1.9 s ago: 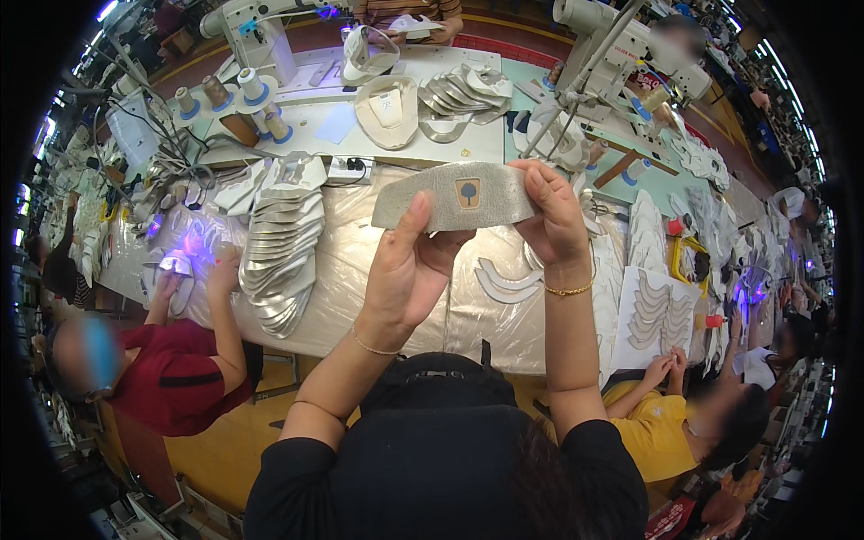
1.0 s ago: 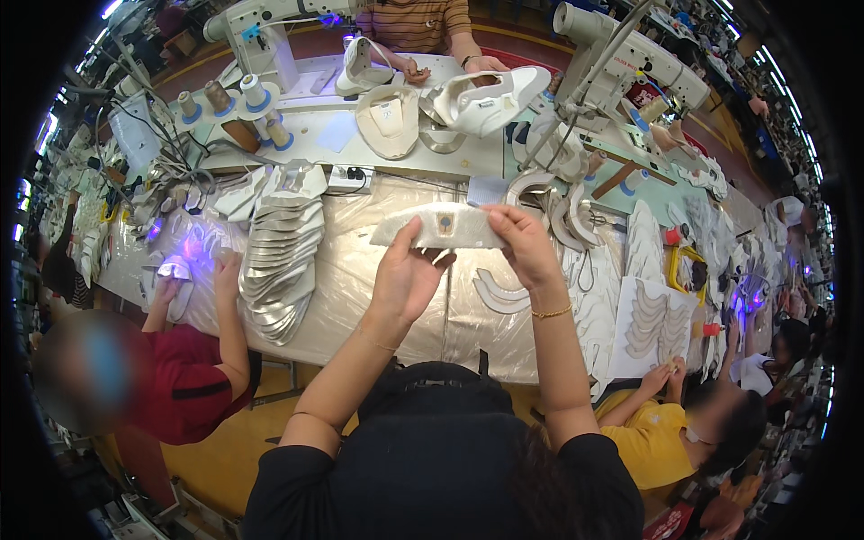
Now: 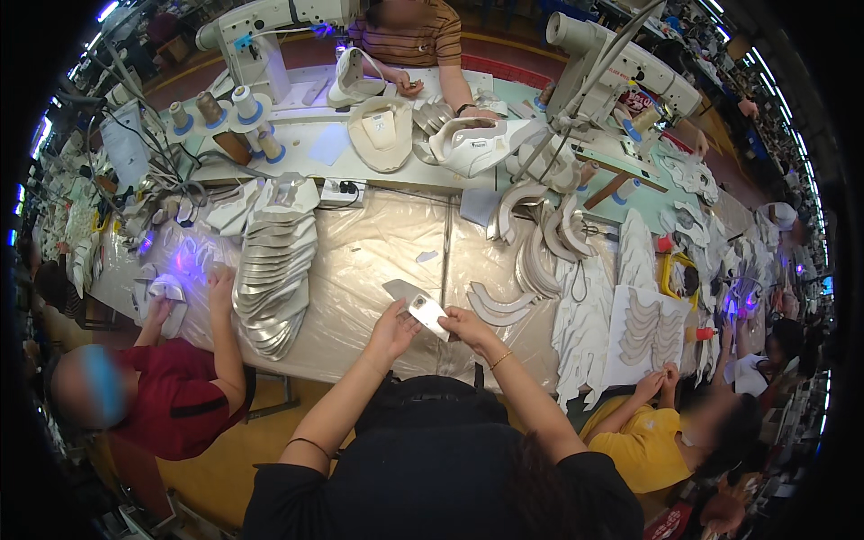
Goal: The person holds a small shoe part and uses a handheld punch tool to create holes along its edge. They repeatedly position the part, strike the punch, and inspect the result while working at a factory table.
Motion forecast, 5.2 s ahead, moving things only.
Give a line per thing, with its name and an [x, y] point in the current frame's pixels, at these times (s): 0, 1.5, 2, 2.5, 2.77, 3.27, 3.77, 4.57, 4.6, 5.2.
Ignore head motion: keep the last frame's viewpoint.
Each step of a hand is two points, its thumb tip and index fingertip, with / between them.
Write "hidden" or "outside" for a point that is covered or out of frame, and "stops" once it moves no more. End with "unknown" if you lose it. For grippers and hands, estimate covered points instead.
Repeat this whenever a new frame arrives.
silver shoe heel piece with tree logo: [421, 308] [395, 346] [431, 361] [439, 405] [454, 455] [470, 472] [484, 467] [469, 448] [468, 447] [470, 457]
left hand: [402, 298]/[412, 301] [488, 352]/[486, 340] [485, 403]/[487, 391] [458, 453]/[468, 441] [451, 458]/[464, 444] [424, 430]/[428, 419] [411, 416]/[413, 407] [463, 431]/[459, 416] [463, 432]/[459, 419] [468, 450]/[461, 439]
right hand: [438, 318]/[437, 322] [418, 362]/[414, 353] [461, 387]/[456, 382] [450, 442]/[450, 435] [453, 464]/[455, 459] [467, 484]/[467, 479] [483, 479]/[484, 476] [482, 465]/[479, 460] stops

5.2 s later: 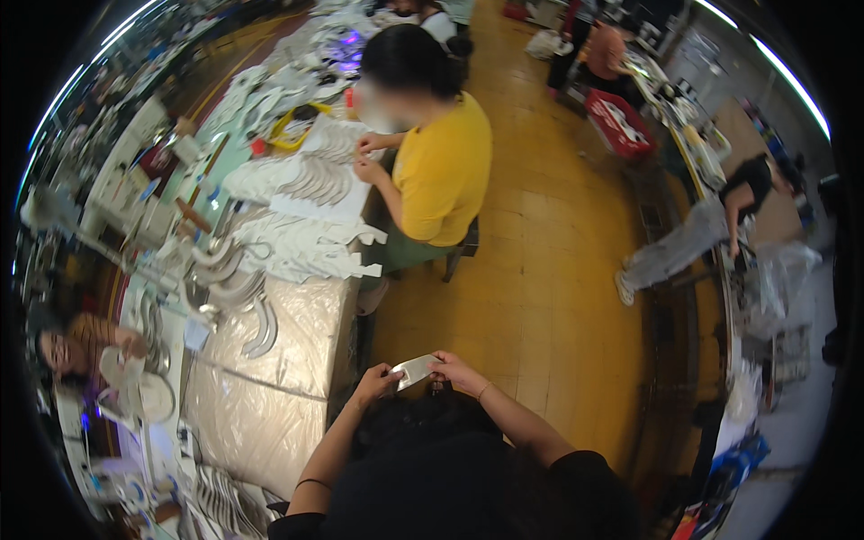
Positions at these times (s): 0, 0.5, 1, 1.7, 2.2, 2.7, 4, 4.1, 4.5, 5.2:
silver shoe heel piece with tree logo: [414, 370] [424, 387] [429, 381] [395, 364] [384, 357] [399, 349] [394, 372] [389, 376] [356, 390] [329, 383]
left hand: [402, 373]/[394, 378] [413, 376]/[405, 378] [419, 374]/[414, 372] [368, 354]/[370, 368] [362, 350]/[369, 357] [382, 348]/[383, 352] [312, 350]/[320, 345] [253, 348]/[262, 341] [157, 350]/[145, 349] [121, 314]/[120, 312]
right hand: [428, 362]/[425, 362] [434, 384]/[433, 384] [434, 378]/[433, 380] [396, 347]/[398, 356] [387, 335]/[390, 346] [406, 327]/[407, 340] [407, 349]/[417, 361] [401, 354]/[413, 365] [366, 371]/[379, 381] [338, 368]/[348, 381]

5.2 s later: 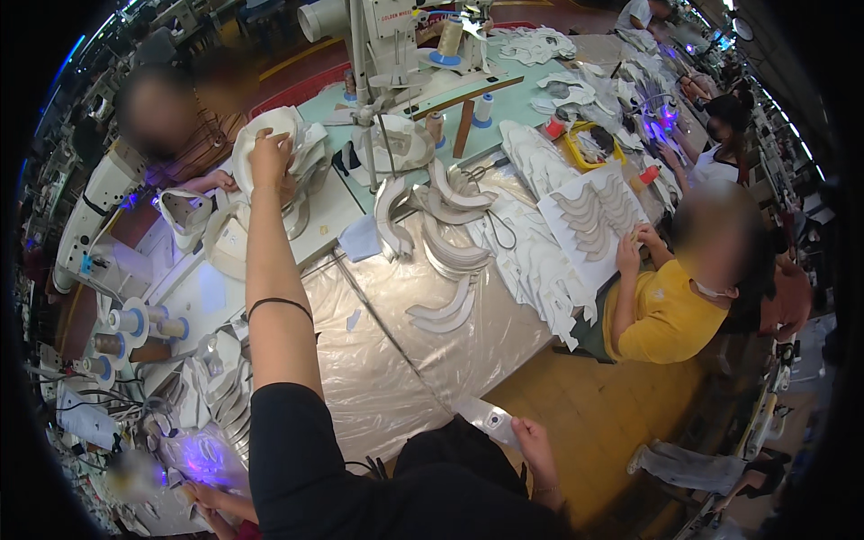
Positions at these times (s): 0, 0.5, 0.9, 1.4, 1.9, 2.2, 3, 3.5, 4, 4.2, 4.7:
silver shoe heel piece with tree logo: [489, 420] [482, 412] [477, 410] [475, 415] [525, 410] [559, 432] [592, 458] [537, 481] [450, 516] [424, 529] outside
left hand: [287, 139]/[284, 134] [273, 144]/[275, 142] [285, 141]/[287, 136] [258, 149]/[220, 156] [515, 362]/[500, 312] [558, 458]/[573, 404] [596, 467]/[590, 448] [553, 486]/[529, 474] [466, 523]/[430, 513] [444, 534]/[404, 525] outside
right hand: [513, 420]/[507, 432] [511, 412]/[504, 425] [506, 412]/[501, 425] [502, 418]/[495, 427] [551, 416]/[543, 422] [583, 427]/[575, 434] [618, 436]/[603, 442] [553, 460]/[547, 462] [455, 510]/[458, 500] [425, 528]/[428, 518] outside/[389, 539]

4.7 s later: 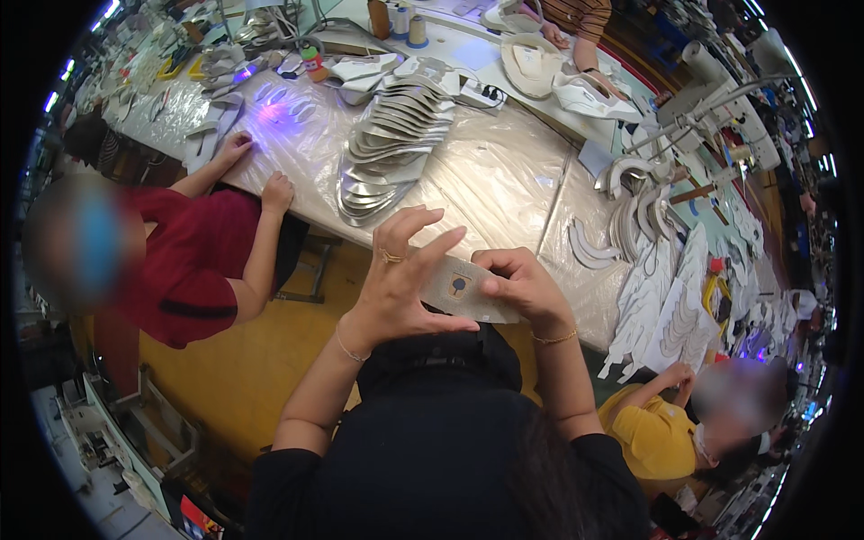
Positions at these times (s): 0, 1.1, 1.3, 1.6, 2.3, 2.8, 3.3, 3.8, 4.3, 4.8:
silver shoe heel piece with tree logo: [460, 288] [547, 202] [549, 179] [535, 205] [500, 227] [501, 235] [415, 225] [326, 325] [249, 439] [178, 415]
left hand: [471, 320]/[462, 237] [564, 229]/[533, 163] [566, 219]/[538, 145] [504, 222]/[524, 162] [485, 231]/[489, 234] [469, 215]/[472, 209] [449, 276]/[452, 250] [396, 355]/[362, 336] [269, 453]/[255, 442] [190, 420]/[192, 413]
right hand: [486, 282]/[476, 290] [606, 190]/[565, 188] [581, 146]/[577, 176] [553, 173]/[549, 195] [526, 236]/[519, 238] [529, 241]/[522, 240] [484, 274]/[482, 265] [395, 338]/[405, 338] [264, 444]/[270, 440] [187, 415]/[190, 416]

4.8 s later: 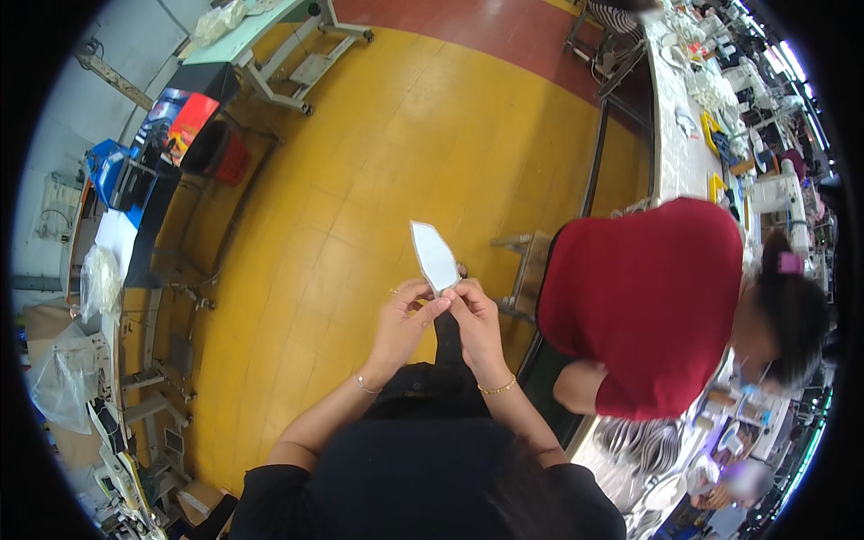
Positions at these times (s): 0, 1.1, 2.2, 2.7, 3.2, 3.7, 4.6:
silver shoe heel piece with tree logo: [435, 258] [481, 73] hidden outside outside outside hidden
left hand: [440, 300]/[442, 288] outside outside outside outside outside outside
right hand: [448, 293]/[444, 296] outside outside outside outside outside outside

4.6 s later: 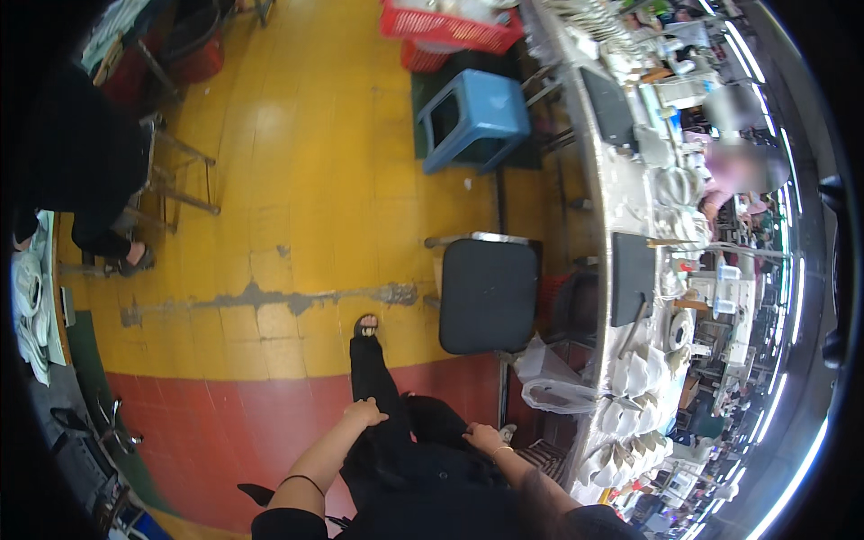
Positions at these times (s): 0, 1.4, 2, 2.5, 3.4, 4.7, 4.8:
left hand: [386, 415]/[369, 404] [466, 342]/[453, 341] [735, 367]/[726, 385] [713, 299]/[725, 313] [686, 306]/[677, 316] [609, 269]/[618, 270] [612, 269]/[622, 270]
right hand: [460, 435]/[470, 430] [512, 391]/[511, 394] [556, 343]/[556, 346] [562, 335]/[561, 337] [550, 313]/[550, 314] [570, 300]/[571, 297] [568, 298]/[569, 296]

